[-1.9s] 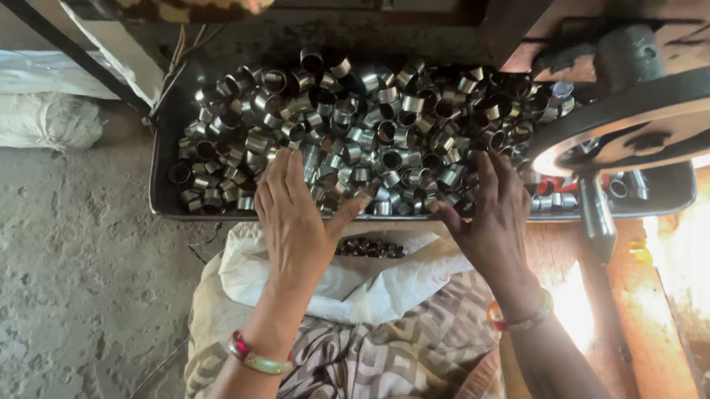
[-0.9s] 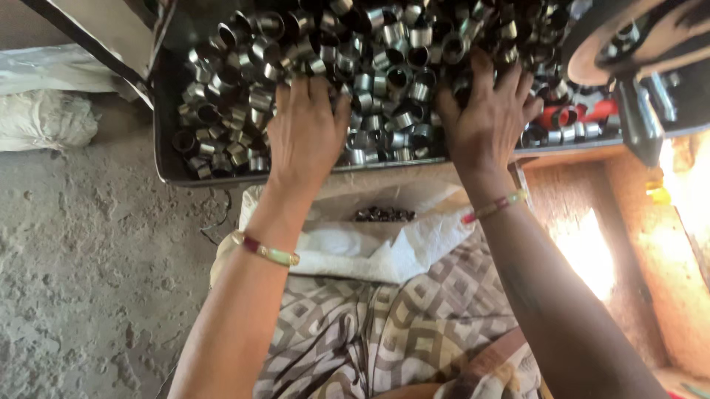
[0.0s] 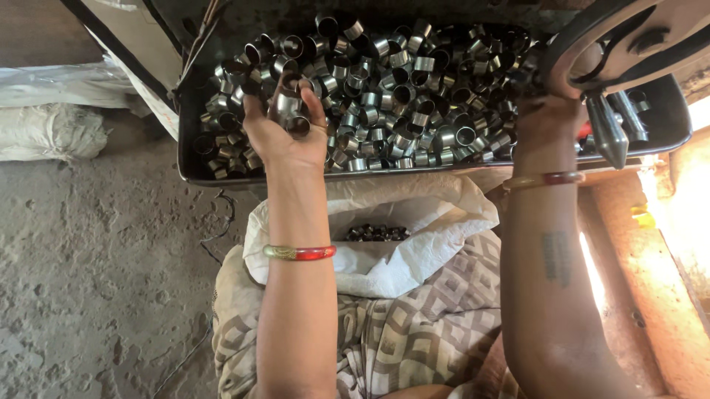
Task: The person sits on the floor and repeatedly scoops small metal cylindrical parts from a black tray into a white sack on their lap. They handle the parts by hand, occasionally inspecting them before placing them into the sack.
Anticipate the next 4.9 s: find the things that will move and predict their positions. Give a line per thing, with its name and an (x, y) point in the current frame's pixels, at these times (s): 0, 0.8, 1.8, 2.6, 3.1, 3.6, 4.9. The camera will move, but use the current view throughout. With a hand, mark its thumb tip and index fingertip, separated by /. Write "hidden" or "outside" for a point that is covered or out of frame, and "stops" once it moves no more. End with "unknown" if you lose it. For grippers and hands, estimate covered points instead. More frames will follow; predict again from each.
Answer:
handful of shiny metal rings: (291, 106) (373, 186) (372, 243) (369, 230) hidden hidden hidden
handful of shiny metal rings: hidden (537, 115) (486, 220) (476, 224) (460, 230) (393, 247) (402, 259)
left hand: (243, 93)/(280, 76) (368, 200)/(378, 161) (353, 225)/(371, 230) (358, 211)/(373, 217) (330, 228)/(329, 211) (362, 232)/(390, 237) (410, 281)/(403, 230)
right hand: (579, 56)/(572, 46) (581, 94)/(552, 85) (518, 192)/(481, 178) (510, 196)/(470, 185) (484, 201)/(449, 191) (399, 235)/(396, 214) (424, 228)/(390, 241)

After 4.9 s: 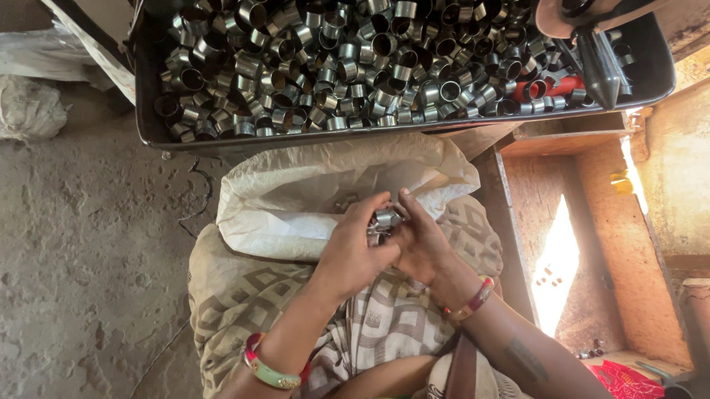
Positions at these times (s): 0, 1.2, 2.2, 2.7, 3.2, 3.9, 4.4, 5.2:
handful of shiny metal rings: (383, 223) (386, 222) (400, 203) (395, 199) (417, 141) (470, 82) (359, 221) (359, 213)
few shiny metal rings: hidden hidden (345, 243) (306, 292) (303, 275) (298, 251) (239, 216) (304, 230)
left hand: (391, 244)/(382, 193) (385, 242)/(364, 215) (351, 250)/(347, 239) (309, 261)/(315, 260) (337, 276)/(334, 268) (307, 238)/(306, 225) (236, 208)/(236, 201) (296, 216)/(316, 199)
right hand: (404, 192)/(370, 206) (409, 188)/(380, 187) (419, 177)/(394, 178) (415, 167)/(391, 173) (411, 147)/(406, 133) (471, 76)/(470, 60) (366, 208)/(353, 203) (362, 201)/(355, 196)

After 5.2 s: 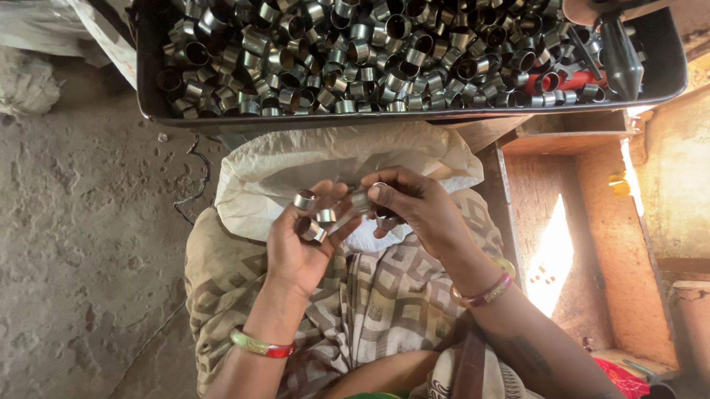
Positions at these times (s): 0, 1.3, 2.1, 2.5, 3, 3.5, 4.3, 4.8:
handful of shiny metal rings: (372, 202) (384, 179) (402, 203) (409, 211) (441, 207) (421, 204) (415, 221) (388, 228)
handful of shiny metal rings: hidden hidden hidden hidden (314, 57) (351, 169) (334, 208) (357, 218)
left hand: (306, 202)/(327, 186) (378, 262)/(367, 230) (377, 114)/(339, 85) (358, 108)/(341, 64) (316, 68)/(314, 38) (343, 177)/(350, 134) (328, 200)/(332, 193) (361, 209)/(362, 201)
right hand: (376, 189)/(367, 184) (379, 185)/(370, 154) (390, 198)/(379, 194) (399, 195)/(388, 195) (437, 180)/(421, 181) (424, 184)/(404, 171) (410, 199)/(393, 193) (386, 210)/(371, 208)

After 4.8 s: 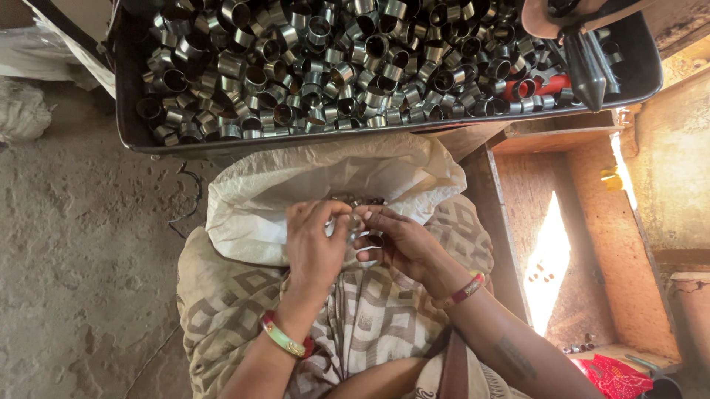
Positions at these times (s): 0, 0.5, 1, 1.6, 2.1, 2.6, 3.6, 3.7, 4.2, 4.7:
handful of shiny metal rings: (375, 233) (386, 228) (393, 234) (407, 165) hidden hidden hidden hidden hidden hidden
handful of shiny metal rings: hidden hidden hidden (214, 68) (223, 69) (294, 80) hidden hidden (343, 175) (336, 182)
handful of shiny metal rings: hidden hidden hidden hidden hidden hidden hidden hidden (383, 139) (396, 119)
left hand: (346, 216)/(346, 208) (301, 162)/(307, 149) (279, 122)/(218, 66) (237, 84)/(210, 56) (251, 66)/(239, 52) (286, 52)/(282, 52) (327, 113)/(344, 109) (350, 128)/(356, 133) (328, 149)/(343, 149) (310, 167)/(332, 155)
right hand: (372, 215)/(358, 214) (383, 215)/(375, 209) (392, 219)/(385, 214) (402, 164)/(392, 156) (376, 92)/(367, 57) (338, 63)/(342, 36) (311, 99)/(353, 47) (329, 98)/(361, 55) (383, 96)/(372, 85) (402, 74)/(375, 87)

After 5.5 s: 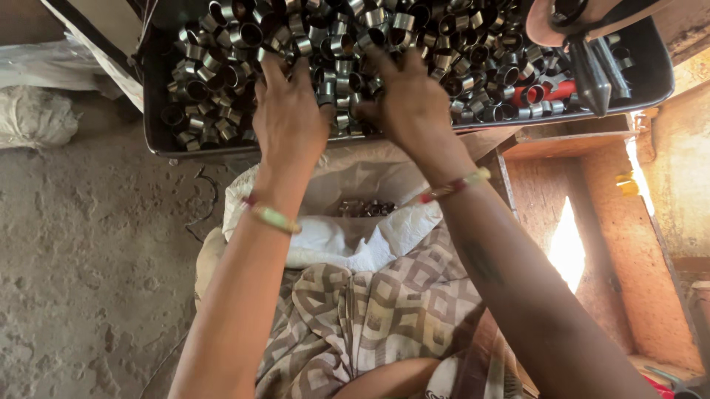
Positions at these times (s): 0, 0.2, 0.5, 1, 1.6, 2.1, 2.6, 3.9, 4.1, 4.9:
handful of shiny metal rings: (387, 89) (384, 81) (380, 68) (396, 150) (395, 199) (383, 214) (380, 198) hidden hidden hidden
few shiny metal rings: hidden hidden (274, 79) (350, 136) hidden hidden hidden hidden hidden hidden
handful of shiny metal rings: hidden hidden hidden hidden hidden hidden hidden (301, 76) (281, 71) (341, 196)
handful of shiny metal rings: hidden hidden hidden hidden hidden hidden hidden (416, 67) (435, 55) (441, 152)
left hand: (315, 106)/(301, 63) (299, 100)/(297, 77) (268, 65)/(264, 53) (336, 127)/(345, 112) (374, 156)/(374, 131) (328, 106)/(336, 81) (367, 194)/(359, 154) (299, 71)/(297, 58) (273, 66)/(263, 53) (327, 197)/(329, 180)
right hand: (360, 108)/(374, 45) (359, 102)/(366, 44) (371, 56)/(386, 43) (407, 117)/(367, 117) (405, 161)/(367, 164) (395, 175)/(356, 190) (396, 156)/(351, 168) (411, 68)/(418, 48) (454, 44)/(453, 37) (467, 132)/(443, 127)

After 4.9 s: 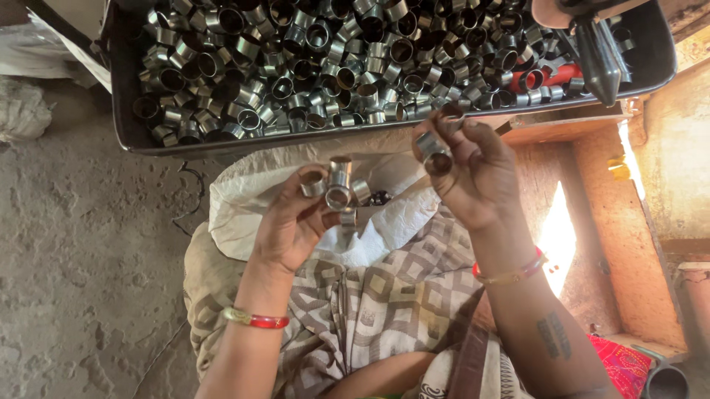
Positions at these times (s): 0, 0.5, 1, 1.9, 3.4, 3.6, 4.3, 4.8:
handful of shiny metal rings: (336, 188) (331, 201) (337, 208) (336, 197) hidden hidden hidden hidden
handful of shiny metal rings: (440, 142) (389, 181) (345, 220) hidden hidden hidden hidden hidden
handful of shiny metal rings: hidden hidden hidden (429, 43) (405, 199) (400, 204) (388, 208) (401, 185)
few shiny metal rings: hidden hidden hidden hidden hidden hidden (332, 42) (332, 77)
left hand: (321, 190)/(323, 173) (321, 199)/(324, 193) (330, 191)/(341, 193) (314, 192)/(340, 173) (349, 135)/(347, 122) (369, 110)/(362, 57) (352, 77)/(358, 49) (321, 65)/(290, 36)
right hand: (468, 121)/(443, 116) (406, 164)/(399, 162) (354, 213)/(339, 190) (437, 37)/(442, 23) (418, 166)/(390, 180) (411, 171)/(376, 189) (386, 182)/(369, 175) (406, 135)/(376, 148)

